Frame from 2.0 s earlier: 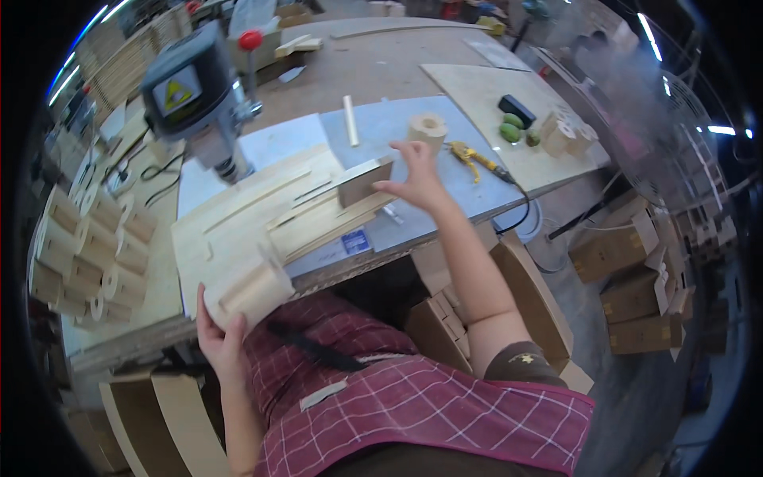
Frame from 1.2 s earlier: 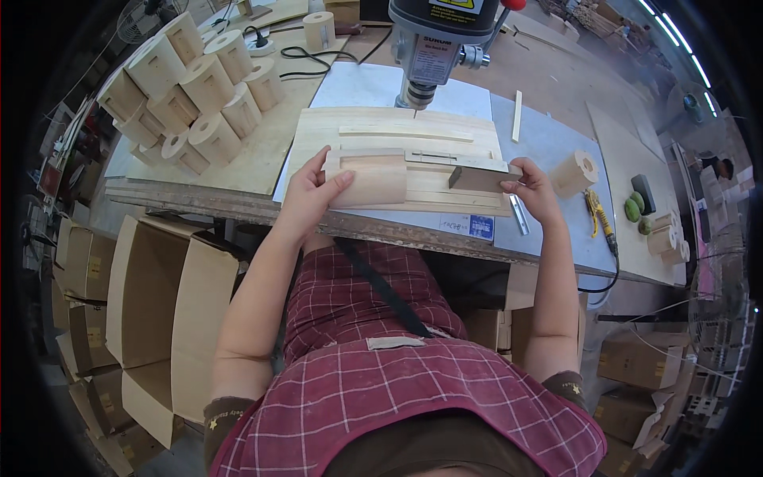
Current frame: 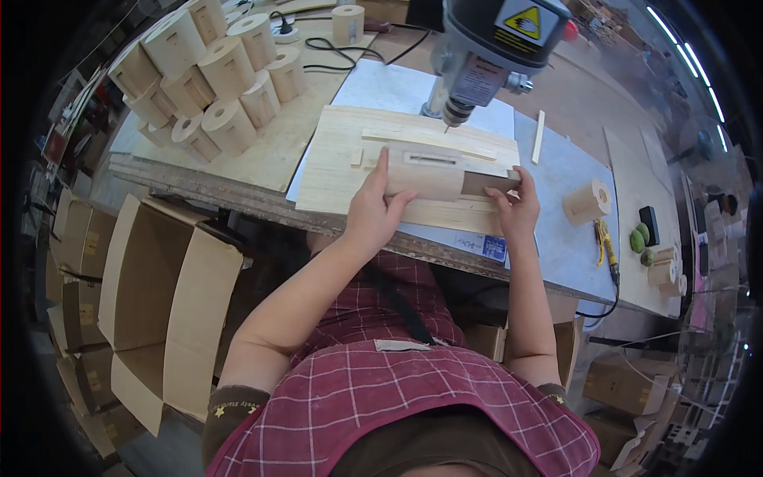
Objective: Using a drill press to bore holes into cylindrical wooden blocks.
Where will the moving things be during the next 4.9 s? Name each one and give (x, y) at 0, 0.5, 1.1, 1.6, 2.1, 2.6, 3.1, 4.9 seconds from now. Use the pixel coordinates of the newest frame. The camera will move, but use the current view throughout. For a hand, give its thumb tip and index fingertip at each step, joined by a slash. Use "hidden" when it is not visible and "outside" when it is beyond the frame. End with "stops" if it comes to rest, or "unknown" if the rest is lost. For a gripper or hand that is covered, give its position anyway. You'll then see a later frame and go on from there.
slotted cylindrical wooden block: (424, 175) (425, 148) (421, 150) (421, 150) (421, 149) (421, 150) (423, 151) (417, 143)
slotted drilling jig with brown block: (486, 180) (485, 160) (480, 161) (480, 161) (480, 162) (473, 160) (482, 162) (453, 151)
drill press feed lever with red knob: (568, 31) (568, 31) (568, 31) (570, 41) (546, 114) (519, 141) (565, 78) (573, 53)
left hand: (413, 193)/(383, 149) (412, 167)/(387, 128) (405, 168)/(383, 129) (405, 167)/(384, 130) (406, 167)/(384, 130) (406, 166)/(383, 128) (410, 167)/(389, 128) (404, 157)/(391, 130)
right hand: (490, 188)/(512, 167) (485, 172)/(509, 152) (564, 95)/(571, 82) (584, 21)/(575, 40) (546, 114)/(552, 143) (502, 146)/(503, 148) (568, 51)/(569, 74) (508, 5)/(508, 10)

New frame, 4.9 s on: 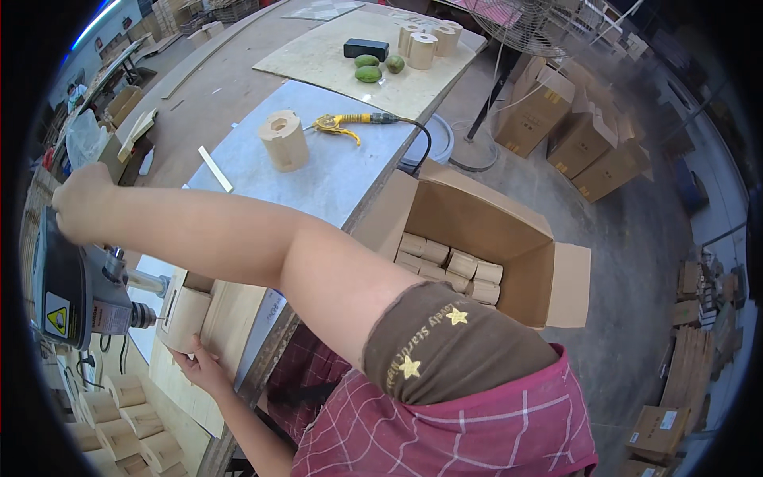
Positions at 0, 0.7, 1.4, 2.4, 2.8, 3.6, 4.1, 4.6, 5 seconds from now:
slotted cylindrical wooden block: (184, 317) (192, 349) (196, 368) (185, 325) stops
slotted drilling jig with brown block: (197, 281) (220, 267) (223, 279) (203, 270) (200, 275) (203, 265) (198, 281) stops
drill press feed lever with red knob: (81, 215) (61, 259) (61, 259) (61, 259) (61, 259) hidden hidden (72, 258) (127, 318)
left hand: (192, 337)/(170, 335) (210, 375)/(166, 370) (172, 376)/(180, 372) (199, 341)/(165, 350) stops
right hand: (67, 222)/(73, 215) (227, 256)/(216, 240) (231, 268)/(220, 256) (210, 274)/(178, 239) (101, 190)/(100, 145) (226, 239)/(228, 241) (151, 170)/(163, 165) (64, 196)/(84, 181) (149, 275)/(166, 272)

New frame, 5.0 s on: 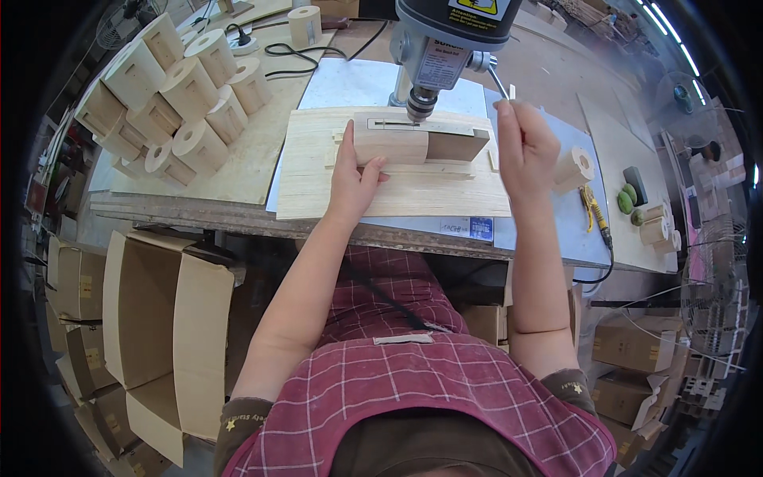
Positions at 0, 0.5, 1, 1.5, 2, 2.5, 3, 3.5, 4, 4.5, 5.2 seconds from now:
slotted cylindrical wooden block: (391, 140) (390, 141) (416, 143) (418, 143) (416, 140) (423, 144) (412, 143) (299, 179) (345, 176) (388, 169) (394, 139)
slotted drilling jig with brown block: (453, 143) (450, 144) (476, 146) (474, 146) (458, 142) (477, 147) (468, 145) (464, 164) (455, 169) (453, 168) (455, 141)
drill press feed lever with red knob: (507, 100) (494, 117) (529, 30) (511, 102) (483, 113) (527, 4) (523, 9) stops
left hand: (381, 161)/(351, 125) (381, 161)/(350, 125) (401, 161)/(377, 123) (401, 162)/(376, 124) (400, 160)/(376, 121) (408, 163)/(384, 121) (390, 170)/(368, 121) (267, 172)/(268, 161) (320, 155)/(309, 153) (360, 152)/(358, 144) (388, 158)/(351, 122)
right hand: (500, 106)/(502, 122) (480, 123)/(481, 126) outside/(525, 23) (503, 110)/(503, 121) (474, 128)/(473, 126) outside (481, 143)/(483, 126) (486, 171)/(487, 157) (474, 172)/(475, 159) (468, 173)/(473, 154) (454, 152)/(473, 108)

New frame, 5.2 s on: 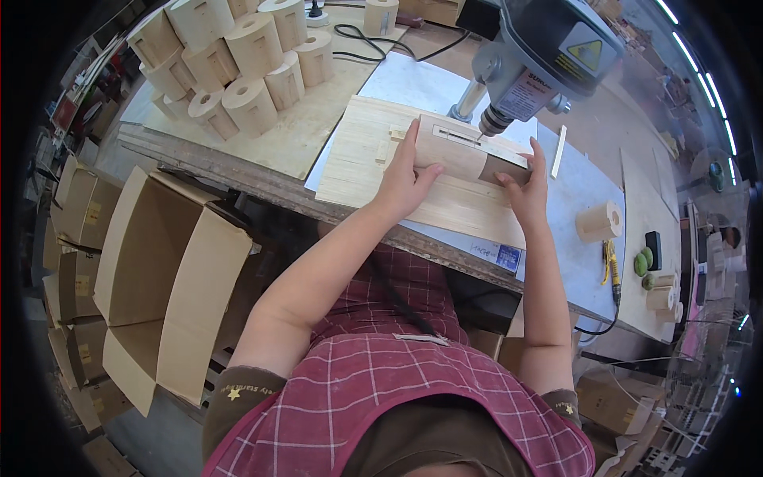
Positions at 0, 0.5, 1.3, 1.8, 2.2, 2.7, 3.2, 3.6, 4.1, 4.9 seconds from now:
slotted cylindrical wooden block: (451, 150) (446, 150) (447, 151) (445, 151) (445, 151) (471, 159) (470, 159) (471, 159) (472, 160) (351, 172)
slotted drilling jig with brown block: (504, 167) (502, 167) (506, 171) (500, 169) (505, 170) (528, 180) (516, 173) (515, 174) (529, 180) (498, 200)
drill press feed lever with red knob: (613, 70) (613, 70) (580, 142) (551, 158) (598, 116) (595, 130) (554, 159) (556, 160) (600, 79) (609, 59)
left hand: (440, 167)/(413, 122) (436, 167)/(412, 122) (435, 166)/(411, 122) (435, 167)/(411, 124) (438, 168)/(414, 128) (452, 171)/(437, 126) (452, 171)/(437, 126) (454, 170)/(438, 126) (456, 180)/(439, 129) (330, 173)/(320, 132)
right hand: (501, 178)/(529, 141) (594, 88)/(601, 68) (575, 145)/(571, 155) (529, 160)/(531, 159) (607, 97)/(601, 109) (599, 113)/(594, 125) (536, 162)/(537, 162) (540, 162)/(543, 161) (598, 33)/(595, 48) (511, 210)/(515, 192)

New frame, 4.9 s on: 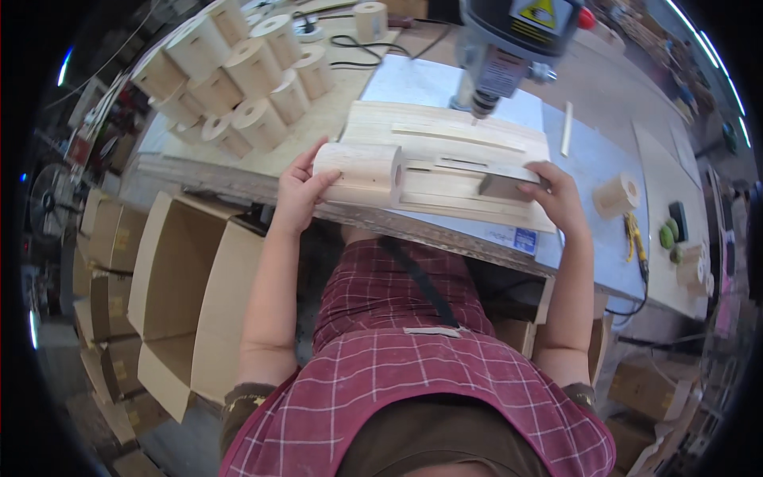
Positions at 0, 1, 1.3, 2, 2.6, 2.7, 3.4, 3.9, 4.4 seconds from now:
slotted cylindrical wooden block: (359, 174) (199, 134) (218, 28) (247, 13) hidden hidden hidden hidden hidden
slotted cylindrical wooden block: hidden hidden hidden hidden (535, 372) (535, 372) (515, 373) (512, 375) (546, 358)
slotted drilling jig with brown block: (504, 184) (506, 186) (506, 185) (524, 186) (532, 180) stops
left hand: (338, 176)/(326, 140) (169, 139)/(180, 118) (218, 28)/(213, 6) (248, 20)/outside (266, 153)/(252, 131) (266, 165)/(251, 145) (181, 205)/(161, 181) (198, 174)/(185, 144) (363, 158)/(339, 122)
right hand: (521, 192)/(523, 174) (523, 196)/(537, 172) (524, 198)/(537, 177) (533, 202)/(551, 175) (600, 349)/(602, 351) (573, 368)/(573, 371) (509, 366)/(517, 361) (504, 359)/(508, 362) (533, 360)/(540, 361)

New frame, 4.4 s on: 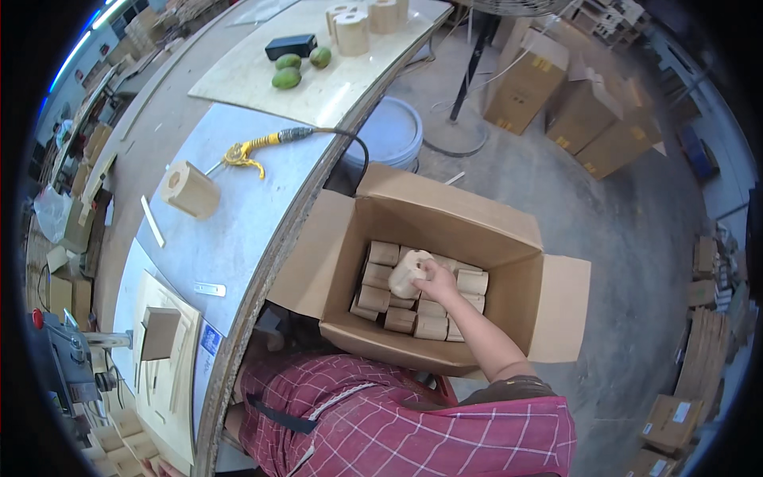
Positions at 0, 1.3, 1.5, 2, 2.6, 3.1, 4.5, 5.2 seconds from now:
slotted cylindrical wooden block: (410, 274) (170, 415) (171, 410) (170, 406) (161, 387) (146, 376) (147, 370) (154, 376)
slotted drilling jig with brown block: (157, 335) (183, 307) (189, 311) (184, 323) (176, 322) (168, 293) (151, 314) (157, 324)
left hand: (159, 460)/(142, 464) (169, 436)/(148, 427) (170, 431)/(150, 421) (172, 426)/(150, 414) (175, 401)/(144, 396) (163, 380)/(139, 382) (162, 362)/(137, 366) (168, 384)/(145, 388)
right hand: (412, 283)/(421, 270) (178, 312)/(168, 294) (185, 311)/(174, 300) (180, 325)/(168, 313) (172, 331)/(157, 315) (162, 307)/(148, 290) (40, 196)/(44, 174) (42, 313)/(47, 290)

